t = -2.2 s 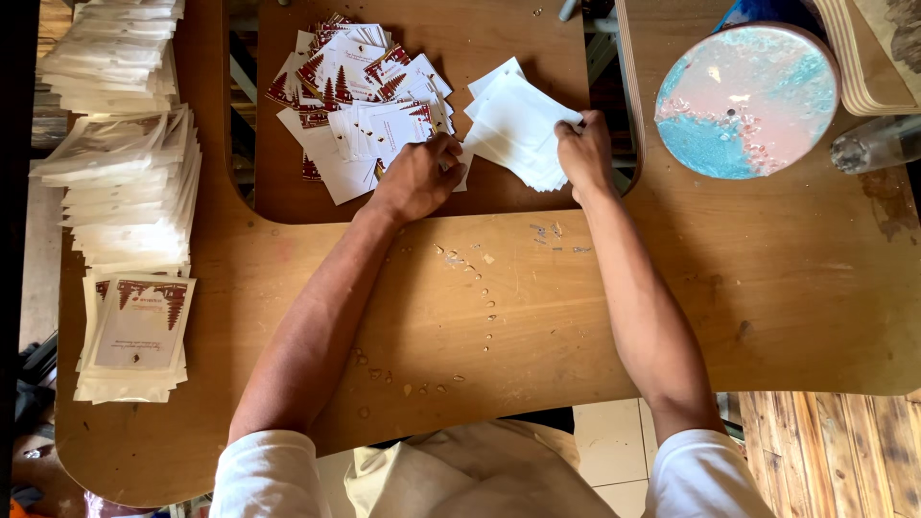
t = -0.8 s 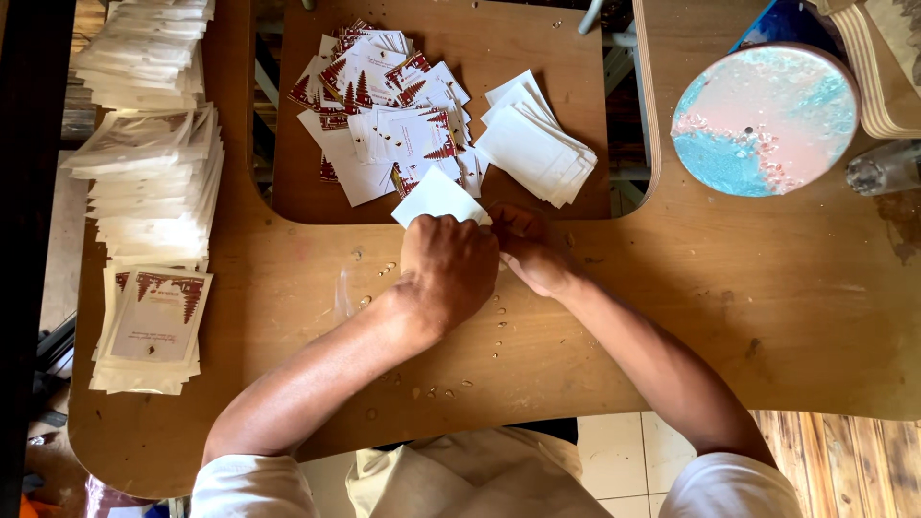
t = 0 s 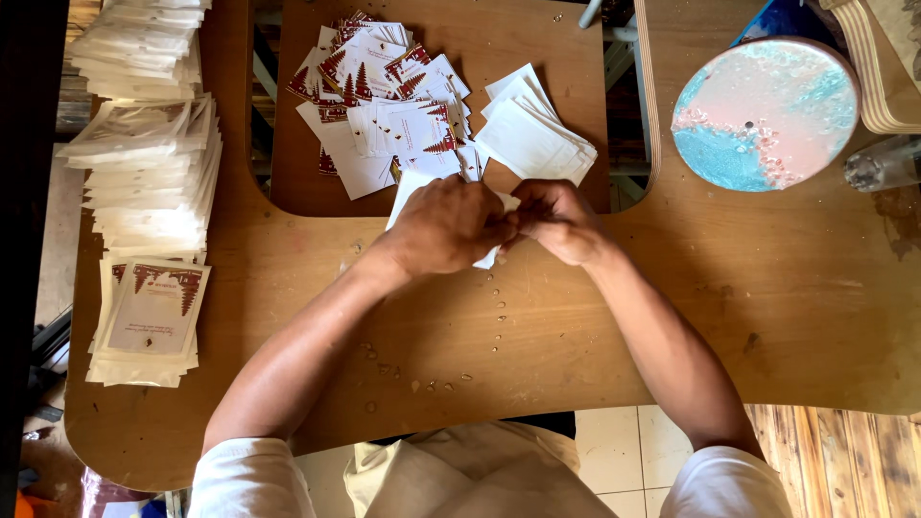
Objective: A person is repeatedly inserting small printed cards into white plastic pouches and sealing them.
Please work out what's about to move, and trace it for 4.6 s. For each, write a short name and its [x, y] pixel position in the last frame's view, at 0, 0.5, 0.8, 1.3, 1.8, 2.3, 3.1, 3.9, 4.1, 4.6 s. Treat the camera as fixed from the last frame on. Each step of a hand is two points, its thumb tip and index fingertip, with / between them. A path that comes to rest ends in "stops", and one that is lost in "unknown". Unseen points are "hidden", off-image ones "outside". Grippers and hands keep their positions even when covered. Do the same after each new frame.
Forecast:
white plastic pouch: [449, 216] [463, 212] [477, 239] [462, 231] [484, 355] [487, 351] [454, 218] [451, 197] [451, 196] [458, 192]
white card with red tree print: hidden hidden hidden hidden hidden [427, 93] [572, 153] [545, 175] [539, 179] [536, 182]
left hand: [511, 224]/[493, 240] [519, 248]/[521, 189] [512, 276]/[503, 187] [498, 261]/[500, 196] [522, 369]/[545, 321] [522, 372]/[549, 313] [495, 251]/[483, 169] [497, 224]/[482, 136] [493, 226]/[482, 134] [500, 228]/[500, 137]
right hand: [506, 224]/[512, 222] [519, 208]/[507, 191] [512, 217]/[508, 210] [510, 219]/[511, 199] [447, 169]/[452, 110] [410, 162]/[414, 109] [569, 139]/[572, 130] [537, 174]/[548, 167] [532, 184]/[537, 175] [533, 177]/[535, 180]

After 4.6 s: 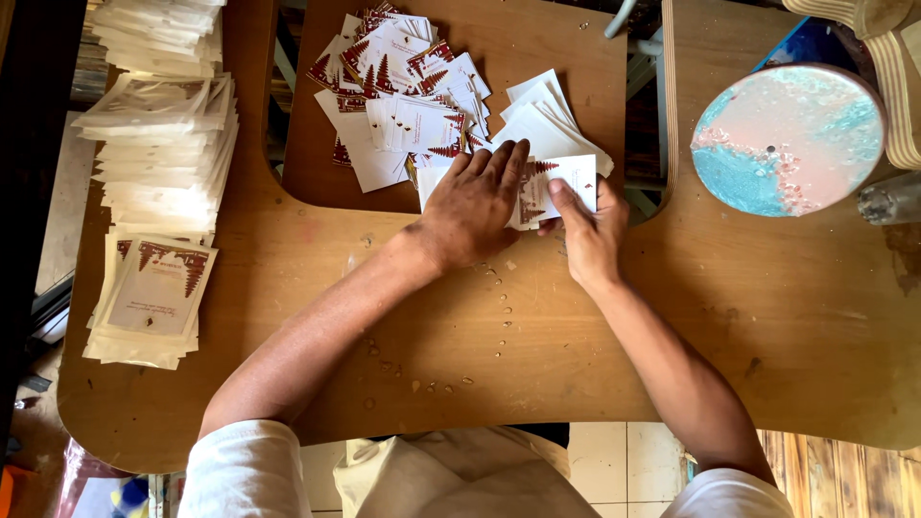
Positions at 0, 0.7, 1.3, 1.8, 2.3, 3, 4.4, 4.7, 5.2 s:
white plastic pouch: [476, 193] [474, 194] [471, 195] [489, 197] [520, 176] [518, 153] [539, 204] [538, 191] [538, 189]
white card with red tree print: [555, 189] [553, 190] [549, 193] [549, 196] [558, 184] [550, 188] [530, 200] [532, 187] [529, 183]
left hand: [515, 232]/[523, 141] [509, 233]/[519, 143] [503, 234]/[517, 141] [519, 239]/[541, 144] [521, 176]/[502, 85] [517, 185]/[510, 157] [535, 204]/[530, 200] [521, 186]/[523, 182] [517, 181]/[518, 181]
right hand: [553, 184]/[554, 186] [547, 183]/[547, 192] [543, 191]/[542, 205] [547, 199]/[538, 198] [548, 200]/[544, 177] [548, 204]/[545, 190] [537, 215]/[550, 209] [540, 197]/[544, 196] [546, 185]/[548, 197]

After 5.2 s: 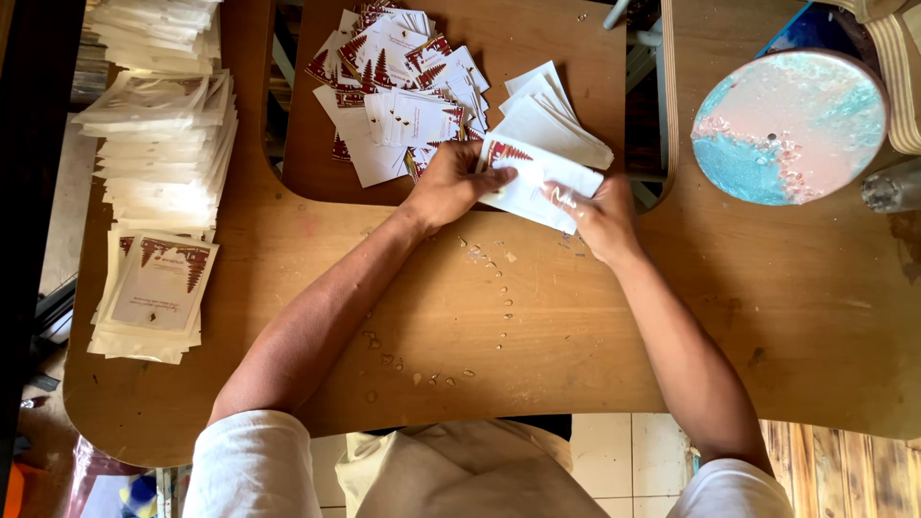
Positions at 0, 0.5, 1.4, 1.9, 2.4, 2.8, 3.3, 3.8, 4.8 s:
white plastic pouch: [537, 183] [528, 152] [529, 226] [527, 218] [518, 209] [516, 241] [474, 235] [215, 274] [164, 307]
white card with red tree print: [528, 177] [519, 153] [523, 237] [523, 229] [514, 221] [511, 252] [465, 240] [214, 265] [161, 292]
left hand: [516, 175]/[516, 175] [508, 153]/[504, 148] [535, 190]/[519, 201] [523, 178]/[514, 183] [506, 165]/[502, 172] [519, 198]/[517, 200] [488, 185]/[503, 187] [309, 315]/[324, 306] [375, 295]/[377, 295]
right hand: [544, 179]/[547, 191] [567, 171]/[562, 172] [539, 196]/[545, 198] [551, 187]/[556, 185] [561, 181]/[565, 184] [550, 198]/[545, 192] [560, 189]/[543, 177] stops

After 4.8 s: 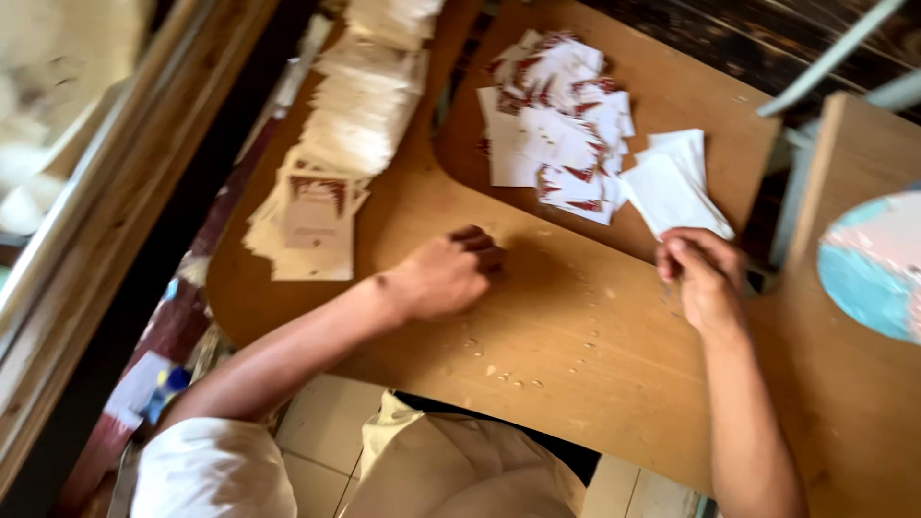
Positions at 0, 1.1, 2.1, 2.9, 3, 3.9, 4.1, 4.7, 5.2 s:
white plastic pouch: [666, 196] [686, 206] [664, 182] [597, 233] [595, 237] [590, 249] [585, 276] stops
left hand: [488, 281]/[486, 282] [665, 250]/[702, 184] [651, 235]/[692, 155] [619, 292]/[614, 220] [617, 295]/[613, 225] [625, 311]/[634, 233] [620, 330]/[621, 253] [627, 334]/[616, 268] [615, 333]/[620, 268]
right hand: [676, 243]/[665, 234] [656, 247]/[658, 277] [686, 237]/[674, 254] [648, 255]/[632, 261] [639, 253]/[626, 258] [632, 257]/[639, 260] [648, 258]/[636, 241] [632, 195]/[645, 172] [563, 177]/[584, 132]

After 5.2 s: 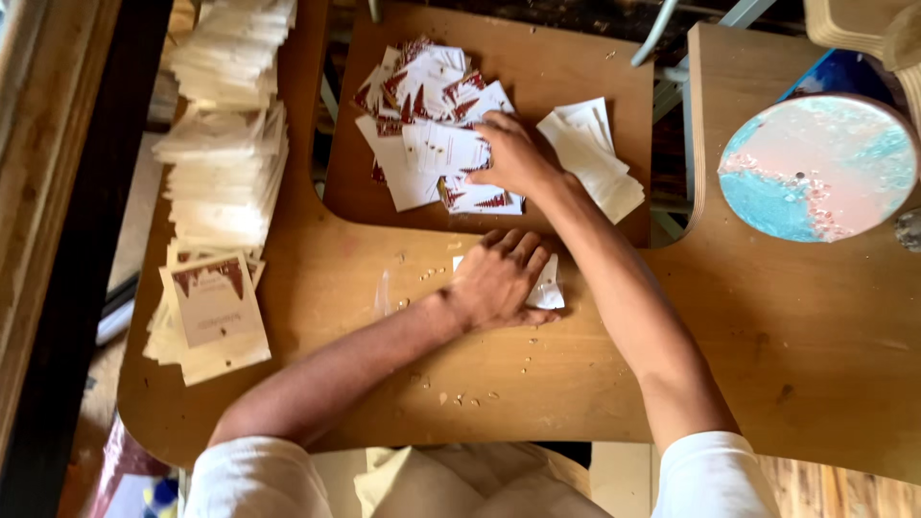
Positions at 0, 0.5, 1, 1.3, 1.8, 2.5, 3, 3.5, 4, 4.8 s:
white plastic pouch: [508, 282] [508, 281] [494, 224] [497, 220] [512, 234] [515, 240] [516, 244] [519, 248] [521, 247] [558, 237]
white card with red tree print: [494, 115] [536, 162] [618, 209] [605, 237] [588, 254] [586, 263] [583, 266] [581, 269] [564, 259] [577, 245]
left hand: [554, 320]/[539, 257] [553, 318]/[539, 257] [543, 261]/[535, 193] [547, 264]/[536, 187] [556, 288]/[556, 209] [557, 301]/[560, 218] [555, 301]/[560, 224] [559, 306]/[566, 230] [563, 304]/[565, 225] [531, 237]/[525, 223]
right hand: [468, 181]/[474, 132] [534, 191]/[552, 130] [619, 234]/[627, 214] [619, 241]/[624, 233] [581, 248]/[584, 220] [583, 251]/[579, 234] [577, 254]/[583, 228] [576, 260]/[591, 219] [582, 257]/[583, 265] [583, 251]/[596, 245]

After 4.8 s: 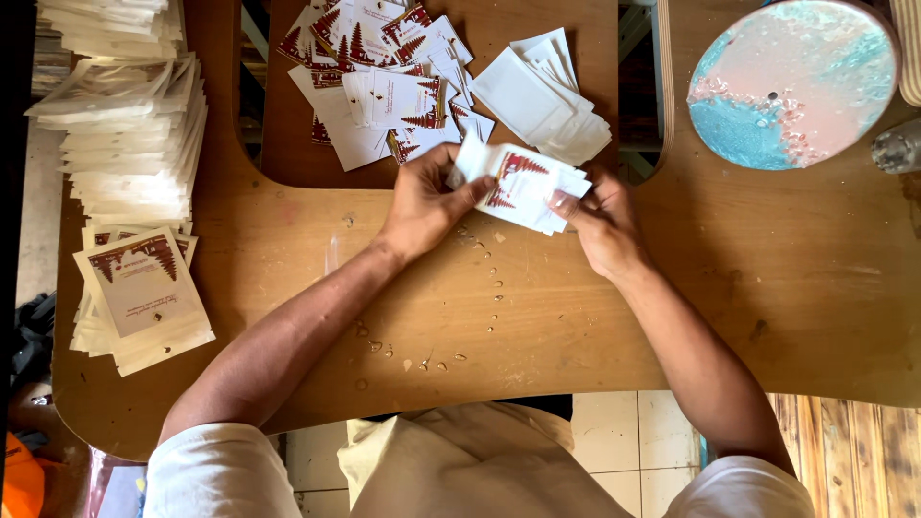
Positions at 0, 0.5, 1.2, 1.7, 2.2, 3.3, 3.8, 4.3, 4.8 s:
white plastic pouch: [515, 183] [524, 191] [527, 195] [510, 180] [559, 163] [402, 176] [147, 306] [148, 292] [116, 308]
white card with red tree print: [535, 190] [537, 197] [520, 189] [499, 170] [564, 151] [401, 159] [146, 286] [150, 275] [126, 286]
left hand: [487, 186]/[480, 171] [507, 202]/[493, 182] [506, 196]/[500, 180] [478, 169]/[475, 154] [517, 215]/[508, 217] [367, 232]/[368, 244] [117, 348]/[123, 376] [241, 325]/[56, 259] [211, 280]/[83, 227]
right hand: [542, 196]/[556, 188] [539, 202]/[563, 205] [534, 208]/[556, 207] [547, 247]/[544, 247] [524, 217]/[520, 210] [526, 210]/[523, 231] [521, 223]/[516, 232] stops

